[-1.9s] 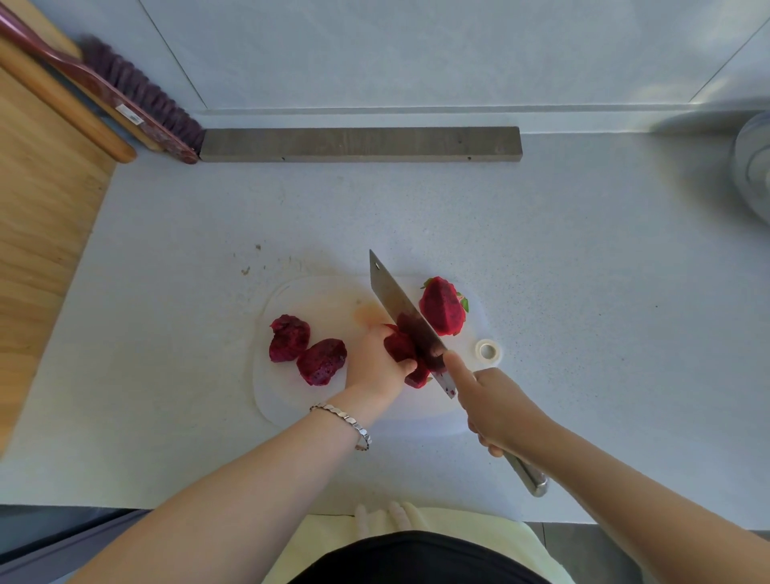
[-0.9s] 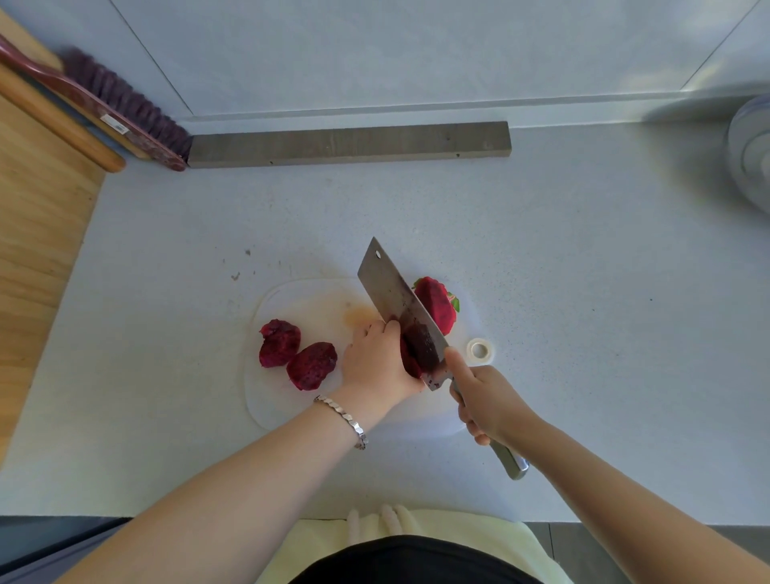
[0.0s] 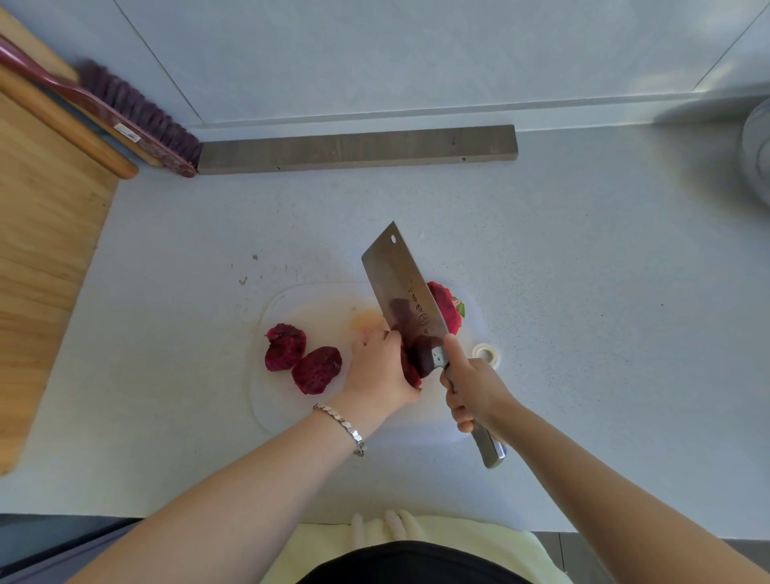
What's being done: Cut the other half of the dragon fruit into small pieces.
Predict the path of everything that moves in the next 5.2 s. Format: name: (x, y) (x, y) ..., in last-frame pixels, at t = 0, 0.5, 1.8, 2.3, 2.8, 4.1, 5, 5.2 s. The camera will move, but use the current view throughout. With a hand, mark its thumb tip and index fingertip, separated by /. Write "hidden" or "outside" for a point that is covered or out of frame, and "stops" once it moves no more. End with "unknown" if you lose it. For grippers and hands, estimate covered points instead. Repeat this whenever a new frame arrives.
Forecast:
steel cleaver: (415, 309) (424, 313) (412, 331) (416, 328) (432, 296) (406, 316) (388, 309) (405, 314)
dragon fruit quarter: (410, 364) (405, 368) (386, 374) (366, 367) (343, 324) hidden (336, 320) (336, 320)
dragon fruit quarter: (446, 307) (446, 307) (446, 307) (446, 307) hidden (343, 315) (354, 331) (356, 334)
red dragon fruit peel: hidden hidden (392, 361) (392, 361) (392, 361) (389, 363) (463, 327) (463, 327)
left hand: (419, 379)/(401, 349) (411, 387)/(406, 353) (367, 405)/(382, 370) (379, 378)/(372, 374) (350, 328)/(342, 309) (379, 308)/(335, 293) (376, 313)/(348, 317) (383, 321)/(365, 320)
right hand: (440, 334)/(462, 383) (443, 343)/(465, 392) (437, 345)/(462, 397) (440, 348)/(468, 397) (456, 315)/(486, 368) (430, 338)/(453, 390) (412, 331)/(430, 383) (427, 337)/(442, 387)

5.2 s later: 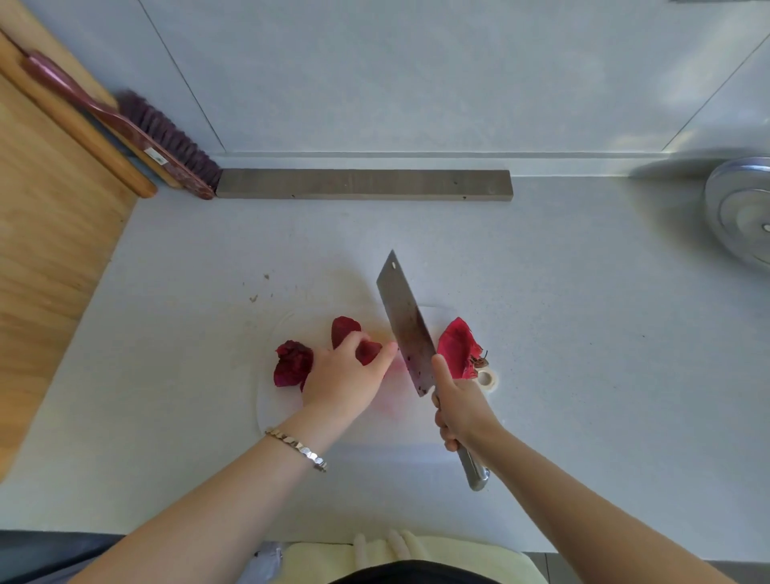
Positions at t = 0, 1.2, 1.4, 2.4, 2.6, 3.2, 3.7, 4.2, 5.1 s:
steel cleaver: (414, 334) (443, 334) (440, 335) (446, 339) (441, 347) stops
dragon fruit quarter: (367, 350) (406, 365) (407, 366) (410, 365) (410, 366) (416, 361) (414, 350) (402, 353) (410, 361)
left hand: (394, 339)/(374, 338) (396, 376)/(392, 348) (396, 376)/(394, 347) (396, 377)/(399, 343) (395, 377)/(401, 345) (419, 362)/(405, 356) (424, 375)/(398, 362) (433, 374)/(420, 370) (426, 369)/(402, 382)
right hand: (433, 356)/(447, 403) (464, 358)/(490, 406) (462, 358)/(486, 408) (466, 356)/(477, 408) (458, 368)/(476, 417) (467, 373)/(481, 421) (467, 380)/(488, 427) (461, 375)/(480, 423) (468, 380)/(491, 430)

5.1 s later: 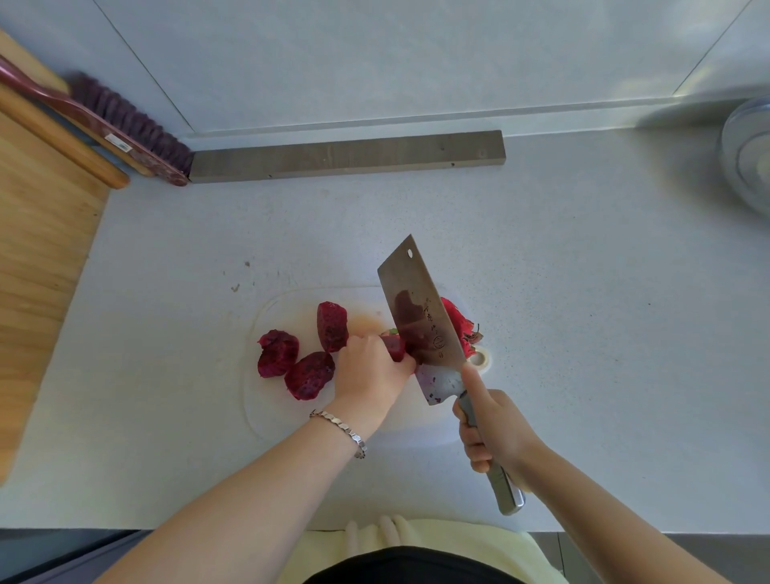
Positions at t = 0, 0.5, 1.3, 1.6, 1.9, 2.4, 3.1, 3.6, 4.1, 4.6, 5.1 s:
steel cleaver: (430, 331) (429, 327) (438, 320) (432, 319) (426, 330) (437, 332) (414, 331) (415, 335) (422, 336) (426, 340) (421, 352)
dragon fruit quarter: (393, 347) (395, 344) (395, 345) (395, 344) (392, 344) (394, 344) (380, 348) (373, 342) (371, 362) (387, 372) (358, 354)
left hand: (412, 353)/(390, 367) (408, 358)/(387, 368) (401, 338)/(379, 360) (399, 335)/(379, 359) (401, 338)/(383, 359) (403, 341)/(383, 358) (383, 341)/(383, 335) (379, 352)/(373, 352) (367, 367)/(366, 344) (364, 424)/(380, 387) (328, 419)/(342, 400)
right hand: (455, 364)/(479, 416) (454, 349)/(470, 402) (456, 343)/(458, 398) (453, 345)/(462, 402) (445, 353)/(455, 409) (460, 358)/(470, 411) (437, 355)/(455, 405) (445, 359)/(459, 411) (449, 362)/(461, 415) (451, 367)/(472, 421) (445, 381)/(466, 441)

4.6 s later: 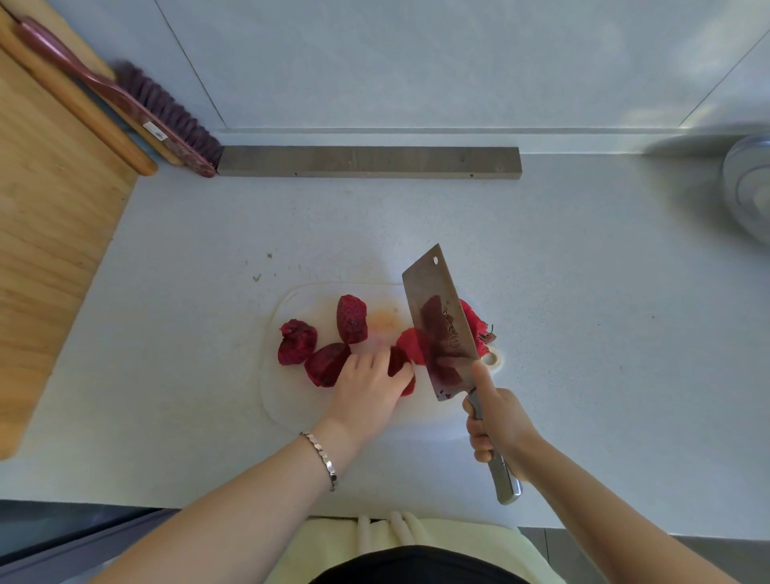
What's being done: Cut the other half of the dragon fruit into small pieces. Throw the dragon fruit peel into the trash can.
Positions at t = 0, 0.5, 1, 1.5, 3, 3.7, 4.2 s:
steel cleaver: (446, 335) (443, 344) (440, 347) (557, 309) (427, 278) (50, 570) (36, 554)
dragon fruit quarter: (401, 367) (374, 347) (372, 352) (365, 358) stops
red dragon fruit peel: (476, 328) (476, 328) (476, 328) (476, 328) (392, 274) (123, 534) hidden
red dragon fruit peel: (410, 344) (405, 346) (411, 336) (446, 338) (366, 277) (99, 542) hidden
left hand: (377, 415)/(395, 381) (343, 409)/(359, 390) (348, 412)/(355, 395) (416, 365)/(419, 313) (410, 301)/(371, 239) outside/(31, 547) outside/(73, 562)
right hand: (468, 362)/(488, 413) (464, 374)/(483, 430) (463, 376)/(484, 428) (572, 338)/(563, 384) (457, 322)/(466, 363) (116, 571)/outside (96, 552)/outside

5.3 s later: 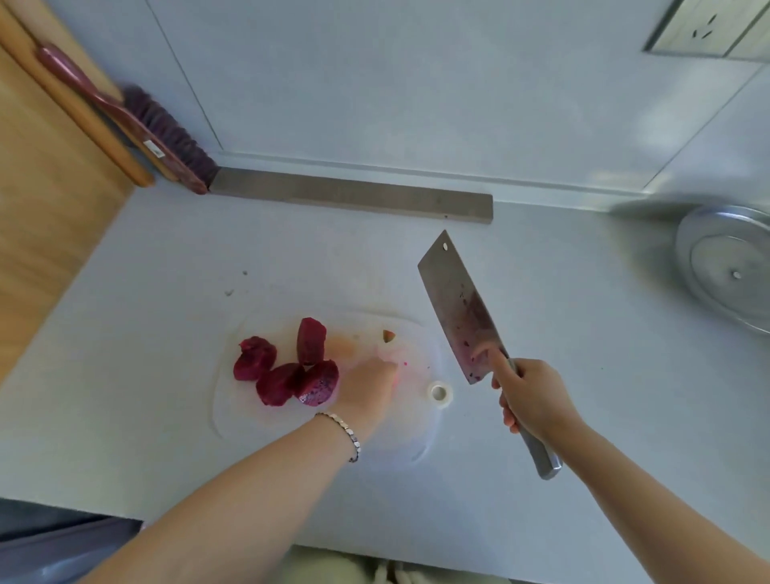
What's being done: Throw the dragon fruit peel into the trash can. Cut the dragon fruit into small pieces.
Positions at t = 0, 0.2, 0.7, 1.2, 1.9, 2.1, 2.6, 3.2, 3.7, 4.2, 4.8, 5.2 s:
steel cleaver: (469, 320) (476, 316) (466, 301) (438, 303) (116, 399) (103, 407) (105, 387) (243, 315) (401, 315) (416, 323) (444, 345) (415, 354)
dragon fruit quarter: (310, 341) (310, 341) (310, 341) (310, 341) (310, 341) (310, 341) (310, 341) (310, 341) (314, 332) (332, 331) (389, 381) (384, 381)
left hand: (382, 384)/(388, 397) (389, 382)/(399, 382) (389, 336)/(390, 331) (369, 340)/(373, 337) (33, 582)/(60, 572) (11, 583)/outside outside/(20, 539) (204, 390)/(224, 376) (319, 350)/(306, 335) (334, 345)/(329, 322) (363, 431)/(372, 394) (380, 380)/(385, 361)
right hand: (492, 352)/(497, 392) (499, 351)/(505, 389) (490, 335)/(494, 369) (462, 334)/(473, 371) (156, 425)/(206, 452) (142, 434)/(190, 460) (141, 411)/(182, 443) (275, 361)/(291, 402) (423, 368)/(443, 393) (431, 376)/(452, 398) (448, 395)/(460, 429) (445, 385)/(445, 435)

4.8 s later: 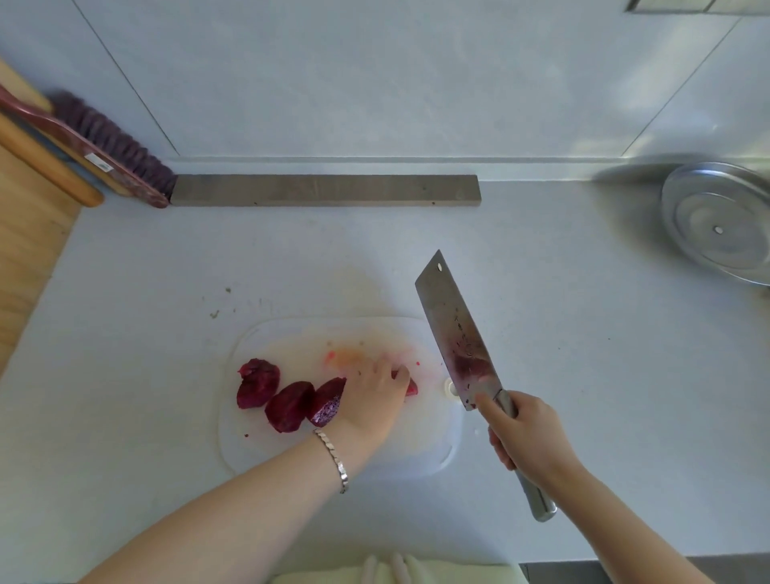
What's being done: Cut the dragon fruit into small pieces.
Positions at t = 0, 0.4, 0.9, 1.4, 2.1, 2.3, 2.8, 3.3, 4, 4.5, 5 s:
steel cleaver: (463, 343) (434, 357) (412, 370) (420, 363) (403, 370) (408, 361) (406, 368) (406, 357) (392, 363) (397, 358) (387, 363)
dragon fruit quarter: (403, 384) (400, 387) (399, 387) (396, 388) (395, 388) (394, 387) (393, 389) (390, 388) stops
left hand: (385, 442)/(388, 401) (397, 387)/(397, 365) (404, 389)/(412, 379) (392, 391)/(398, 370) (392, 390)/(397, 380) (390, 390)/(400, 375) (389, 391)/(394, 377) (383, 393)/(389, 374) (384, 391)/(389, 381) stops
right hand: (476, 395)/(494, 429) (473, 387)/(478, 437) (447, 404)/(466, 449) (456, 392)/(464, 441) (436, 402)/(448, 449) (439, 390)/(443, 439) (444, 398)/(453, 443) (441, 385)/(444, 434) (427, 394)/(433, 432) (435, 386)/(444, 437) (419, 393)/(429, 437)

